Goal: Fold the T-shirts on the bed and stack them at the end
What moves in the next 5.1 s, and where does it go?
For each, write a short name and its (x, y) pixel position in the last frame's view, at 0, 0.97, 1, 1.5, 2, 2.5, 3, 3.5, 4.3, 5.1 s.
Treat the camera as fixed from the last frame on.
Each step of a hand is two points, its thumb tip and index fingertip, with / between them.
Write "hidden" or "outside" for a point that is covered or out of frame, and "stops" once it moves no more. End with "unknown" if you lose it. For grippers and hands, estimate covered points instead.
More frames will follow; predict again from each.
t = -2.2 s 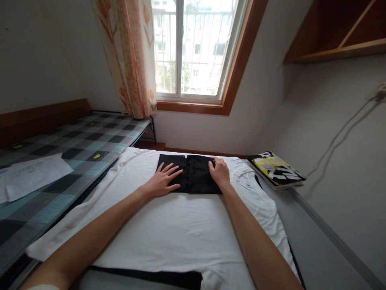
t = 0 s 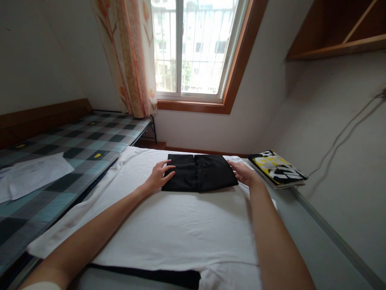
folded black T-shirt: (198, 173) (178, 171) (178, 171) (178, 171) (178, 170) (179, 171) (192, 169) (194, 169) stops
left hand: (174, 172)/(176, 168) (172, 166)/(166, 157) (172, 167)/(166, 156) (172, 166)/(168, 157) (169, 163)/(167, 158) (169, 168)/(167, 158) (176, 172)/(171, 158) (176, 175)/(176, 163) (181, 157)/(178, 162) (182, 158)/(177, 157)

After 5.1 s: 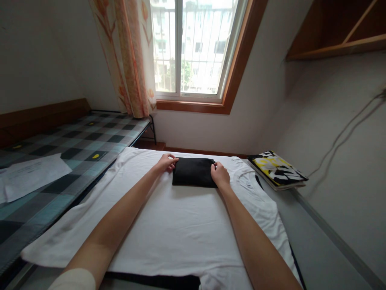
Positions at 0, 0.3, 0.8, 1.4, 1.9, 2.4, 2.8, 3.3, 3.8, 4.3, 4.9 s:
folded black T-shirt: (194, 172) (194, 172) (192, 173) (194, 170) (196, 168) (197, 172) (208, 167) (281, 155) (280, 165) stops
left hand: (181, 159)/(176, 158) (182, 173)/(183, 161) (186, 160)/(189, 157) (204, 188)/(207, 172) (203, 179)/(204, 177) (210, 189)/(208, 187) (213, 194)/(217, 190) (211, 193)/(214, 191) (210, 193)/(213, 193) (209, 191)/(214, 185) (188, 189)/(193, 178)
right hand: (213, 165)/(212, 166) (213, 164)/(213, 164) (201, 165)/(199, 158) (205, 166)/(211, 161) (212, 162)/(215, 172) (206, 172)/(206, 166) (219, 164)/(215, 155) (289, 153)/(289, 152) (294, 169)/(315, 164) (230, 180)/(231, 171) (226, 183)/(231, 173)

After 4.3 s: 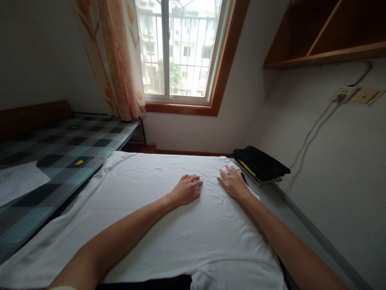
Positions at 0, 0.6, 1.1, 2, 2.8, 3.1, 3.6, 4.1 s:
white T-shirt: (171, 222) (171, 222) (171, 222) (179, 186) (179, 189) (179, 188) (178, 185) (180, 174)
unfolded black T-shirt: (171, 283) (171, 283) (171, 283) (177, 223) (176, 223) (177, 222) (178, 217) (181, 194)
left hand: (199, 191)/(204, 184) (179, 191)/(183, 179) (135, 187)/(130, 174) (149, 164)/(143, 156) (137, 179)/(137, 168) (131, 186)/(129, 174) (133, 183)/(129, 172) (140, 171)/(134, 163)
right hand: (219, 178)/(220, 170) (215, 182)/(220, 172) (217, 180)/(226, 172) (214, 161)/(223, 157) (225, 183)/(229, 174) (240, 191)/(243, 183) (231, 177)/(233, 171) (225, 163)/(226, 159)

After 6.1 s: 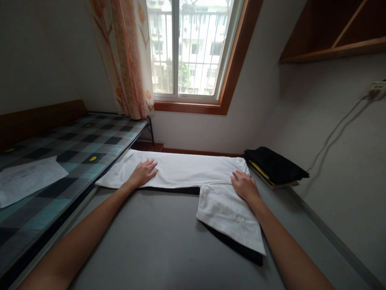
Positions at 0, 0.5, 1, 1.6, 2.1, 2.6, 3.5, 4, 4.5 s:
right hand: (232, 177)/(232, 173) (245, 176)/(249, 175) (254, 179)/(254, 172) (251, 181)/(253, 173) (251, 181)/(253, 174) (252, 181)/(254, 176) (229, 179)/(229, 172) stops

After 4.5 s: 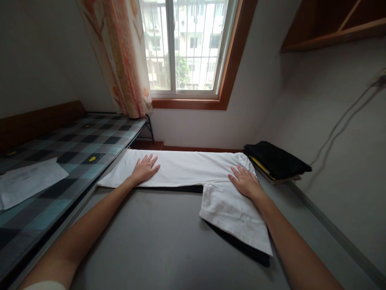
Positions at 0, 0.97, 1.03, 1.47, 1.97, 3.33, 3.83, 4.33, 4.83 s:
white T-shirt: (191, 169) (188, 168) (188, 167) (189, 167) (188, 168) (176, 170) stops
left hand: (160, 166)/(157, 158) (206, 197)/(217, 188) (207, 198)/(219, 190) (206, 200)/(217, 198) (216, 190)/(210, 194) (202, 175)/(201, 165) stops
right hand: (230, 175)/(231, 168) (238, 175)/(239, 168) (238, 175)/(239, 168) (245, 172)/(242, 170) (249, 168)/(243, 170) (245, 174)/(240, 173) (224, 164)/(221, 162) unknown

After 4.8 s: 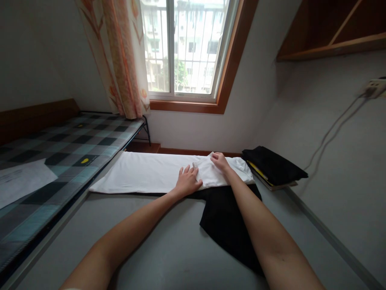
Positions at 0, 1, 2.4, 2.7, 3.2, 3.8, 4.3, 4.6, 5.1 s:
white T-shirt: (175, 173) (174, 174) (173, 173) (173, 173) (173, 173) (170, 173) (166, 172) stops
left hand: (201, 180)/(199, 170) (199, 178)/(194, 166) (209, 189)/(214, 183) (207, 186)/(208, 186) (209, 186)/(208, 188) (197, 176)/(195, 168) (203, 162)/(203, 158) (203, 161)/(205, 161) (205, 161)/(206, 162)
right hand: (210, 157)/(209, 157) (227, 169)/(227, 164) (240, 171)/(241, 171) (242, 170)/(241, 168) (244, 170)/(243, 171) (243, 177)/(240, 175) (243, 178)/(240, 175) (243, 177)/(239, 176) (246, 172)/(242, 172)

